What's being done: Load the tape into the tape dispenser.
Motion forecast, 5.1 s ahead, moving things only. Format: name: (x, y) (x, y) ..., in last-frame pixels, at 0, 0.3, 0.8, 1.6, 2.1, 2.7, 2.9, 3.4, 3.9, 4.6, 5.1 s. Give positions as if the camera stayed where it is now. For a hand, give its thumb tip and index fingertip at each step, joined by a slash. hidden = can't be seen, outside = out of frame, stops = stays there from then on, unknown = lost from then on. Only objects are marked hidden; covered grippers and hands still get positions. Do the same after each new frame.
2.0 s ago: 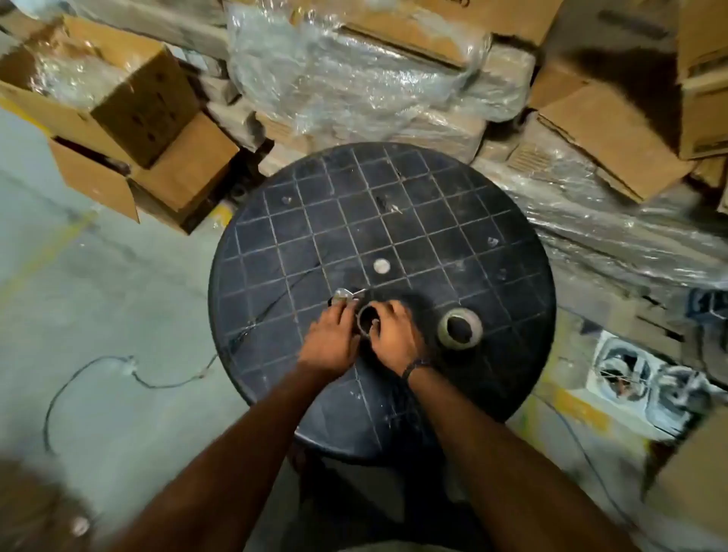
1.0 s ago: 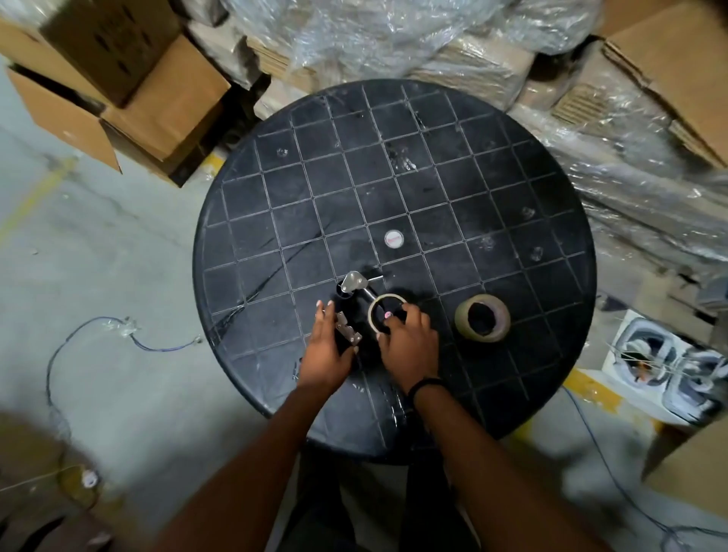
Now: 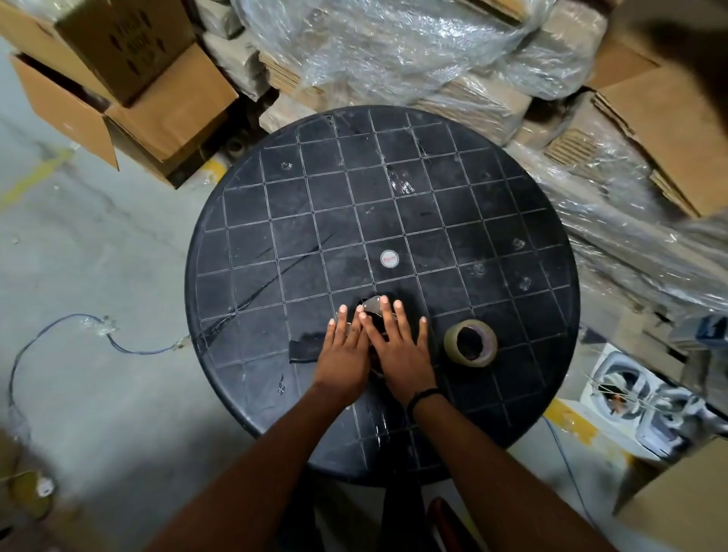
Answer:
black and metal tape dispenser: (347, 339) (347, 339) (357, 337) (359, 336) (358, 336) (358, 346) (349, 369) (352, 383) (349, 385) (337, 386) (335, 387)
nearly empty tape roll: hidden hidden hidden hidden (387, 361) (383, 359) (381, 358) (378, 385) (374, 382) (363, 362) (360, 364)
left hand: (371, 354)/(364, 315) (373, 352)/(367, 316) (384, 347)/(375, 322) (394, 343)/(387, 337) (392, 339)/(387, 332) (383, 348)/(381, 344) (380, 358)/(374, 359) (384, 373)/(378, 356) (377, 361)/(378, 340) (359, 362)/(366, 321) (363, 350)/(359, 340)
right hand: (374, 359)/(368, 311) (379, 362)/(379, 314) (390, 346)/(378, 329) (393, 352)/(396, 339) (388, 343)/(381, 323) (392, 345)/(394, 345) (387, 353)/(397, 335) (379, 373)/(388, 347) (370, 367)/(384, 351) (369, 361)/(374, 346) (363, 355)/(364, 351)

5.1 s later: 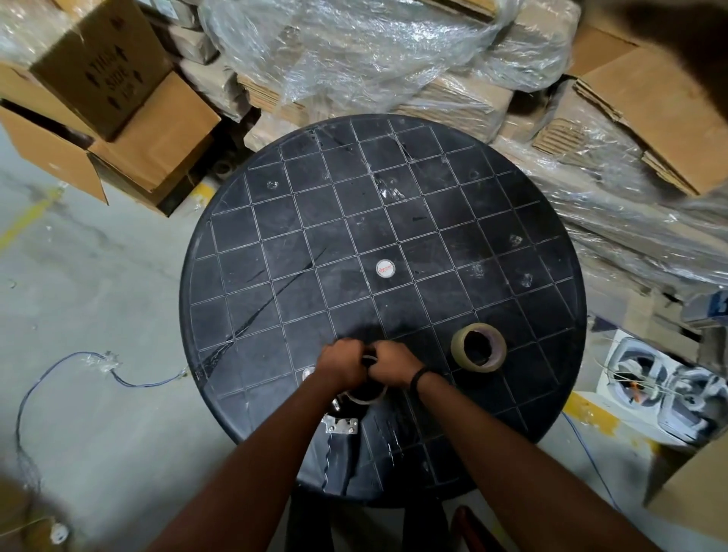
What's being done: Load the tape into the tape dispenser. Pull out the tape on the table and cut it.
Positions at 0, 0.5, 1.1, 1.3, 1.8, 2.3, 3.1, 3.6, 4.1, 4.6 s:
black and metal tape dispenser: (340, 410) (350, 406) (348, 387) (354, 382) (359, 366) (345, 375) stops
nearly empty tape roll: (365, 381) (367, 387) (410, 323) (417, 321) stops
full roll of clear tape: (478, 348) (478, 348) (478, 348) (478, 348) (480, 349) (454, 373) (377, 444) (386, 439) (394, 417) (404, 411)
left hand: (366, 367)/(361, 356) (360, 354)/(362, 344) (377, 409)/(344, 368) (370, 411)/(364, 362) (351, 400)/(374, 357) (431, 389)/(412, 350) (362, 418)/(362, 446) (362, 425)/(356, 425) (361, 392)/(364, 398) (373, 402)/(361, 389)
right hand: (368, 372)/(368, 367) (375, 350)/(374, 344) (419, 318)/(428, 331) (426, 325)/(436, 323) (488, 349)/(528, 340) (464, 384)/(473, 360) (401, 435)/(388, 397) (409, 434)/(398, 401) (409, 417)/(399, 380) (422, 383)/(401, 368)

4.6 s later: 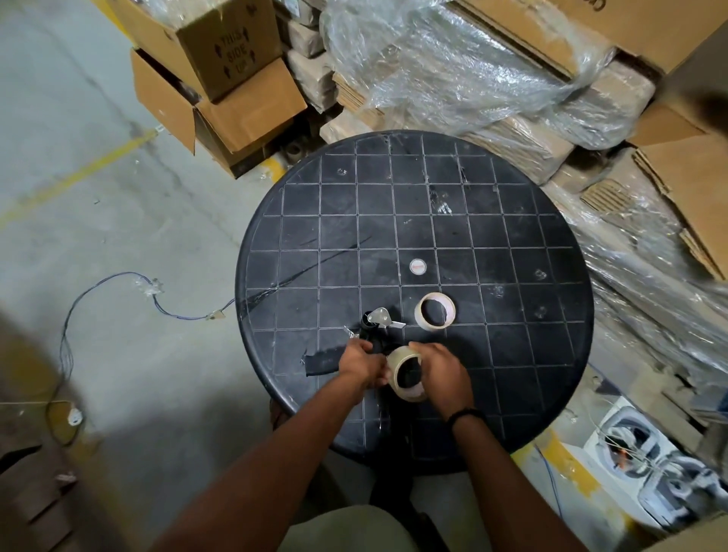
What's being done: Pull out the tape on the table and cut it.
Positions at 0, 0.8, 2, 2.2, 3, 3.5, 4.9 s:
full roll of clear tape: (407, 373) (408, 385) (412, 349) (409, 353) (402, 359) (397, 355) (394, 352)
left hand: (382, 364)/(375, 350) (383, 357)/(386, 358) (382, 353)/(384, 356) (374, 351)/(384, 352) (400, 373)/(391, 380) (398, 391)/(397, 356) (404, 389)/(391, 352)
right hand: (426, 362)/(411, 346) (409, 369)/(401, 365) (427, 362)/(427, 347) (423, 361)/(422, 347) (403, 377)/(399, 381) (410, 372)/(415, 336) (415, 400)/(409, 366)

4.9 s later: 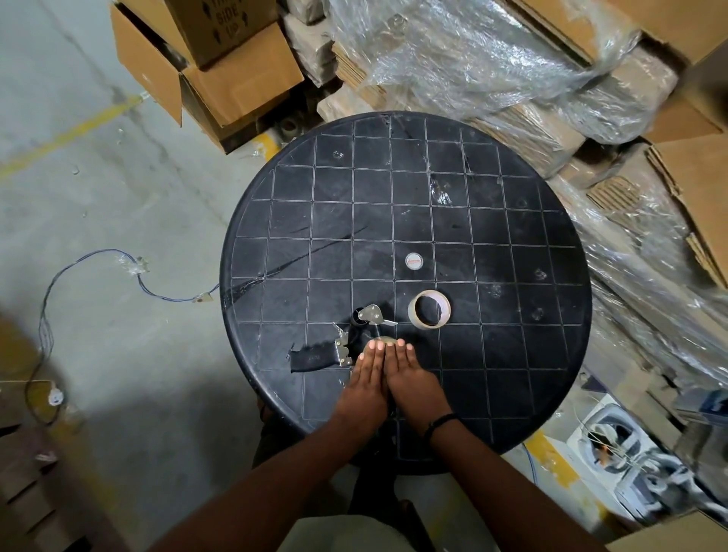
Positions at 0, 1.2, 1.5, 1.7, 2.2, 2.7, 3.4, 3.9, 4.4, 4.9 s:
black and metal tape dispenser: (349, 340) (353, 332) (349, 332) (343, 334) (349, 347) (344, 341) (353, 341) (356, 351) (357, 359) (349, 351)
full roll of clear tape: (384, 352) (379, 362) (370, 360) (369, 361) (371, 362) (367, 359) (367, 363) (371, 375) (378, 372) (377, 361)
left hand: (393, 392)/(382, 352) (355, 358)/(350, 324) (353, 352)/(340, 326) (335, 371)/(330, 330) (330, 383)/(331, 344) (328, 379)/(332, 336) (324, 386)/(343, 353) (344, 389)/(358, 371) (344, 396)/(360, 378) (312, 377)/(342, 329)
right hand: (405, 403)/(400, 368) (370, 344)/(383, 346) (370, 337)/(368, 340) (369, 337)/(372, 343) (368, 347)/(373, 349) (362, 351)/(367, 335) (366, 347)/(370, 349) (370, 353)/(375, 360) (391, 318)/(393, 325) (376, 304)/(380, 306)

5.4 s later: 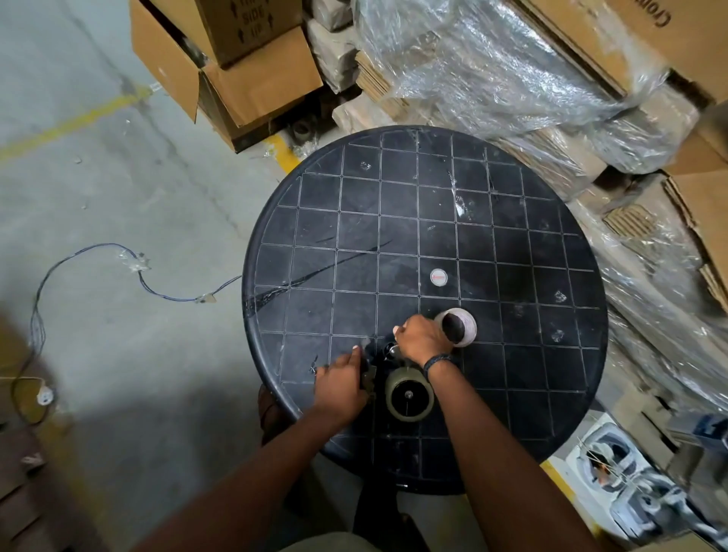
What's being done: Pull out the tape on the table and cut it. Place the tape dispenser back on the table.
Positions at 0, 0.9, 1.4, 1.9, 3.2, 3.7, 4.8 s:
black and metal tape dispenser: (379, 365) (380, 365) (386, 360) (400, 362) (382, 333) (355, 352) (357, 357)
full roll of clear tape: (409, 394) (410, 392) (410, 392) (410, 392) (424, 340) (376, 328) (370, 329)
left hand: (362, 390)/(356, 342) (376, 359)/(366, 364) (376, 359)/(365, 352) (385, 365)/(394, 343) (377, 333)/(383, 327) (308, 398)/(317, 341) (311, 375)/(338, 338)
right hand: (397, 326)/(405, 338) (355, 333)/(372, 329) (396, 321)/(397, 317) (401, 317)/(411, 326) (337, 361)/(346, 352) (334, 371)/(332, 384) (339, 376)/(344, 373)

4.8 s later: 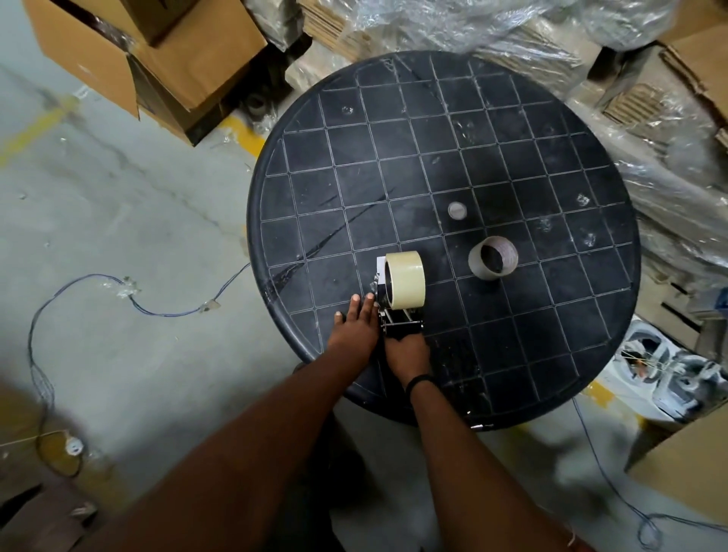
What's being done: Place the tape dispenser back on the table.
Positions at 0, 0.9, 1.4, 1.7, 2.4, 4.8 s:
black and metal tape dispenser: (398, 313) (407, 367) (422, 450) (422, 428) (415, 402) (430, 510)
full roll of clear tape: (404, 280) (410, 338) (427, 412) (423, 389) (411, 367) (430, 464)
left hand: (355, 344)/(372, 299) (351, 356)/(373, 300) (350, 351)/(373, 300) (349, 352)/(371, 300) (380, 390)/(373, 317) (391, 411)/(404, 344)
right hand: (386, 336)/(389, 333) (399, 402)/(403, 410) (411, 481)/(414, 488) (418, 461)/(420, 476) (419, 423)/(426, 427) (413, 540)/outside

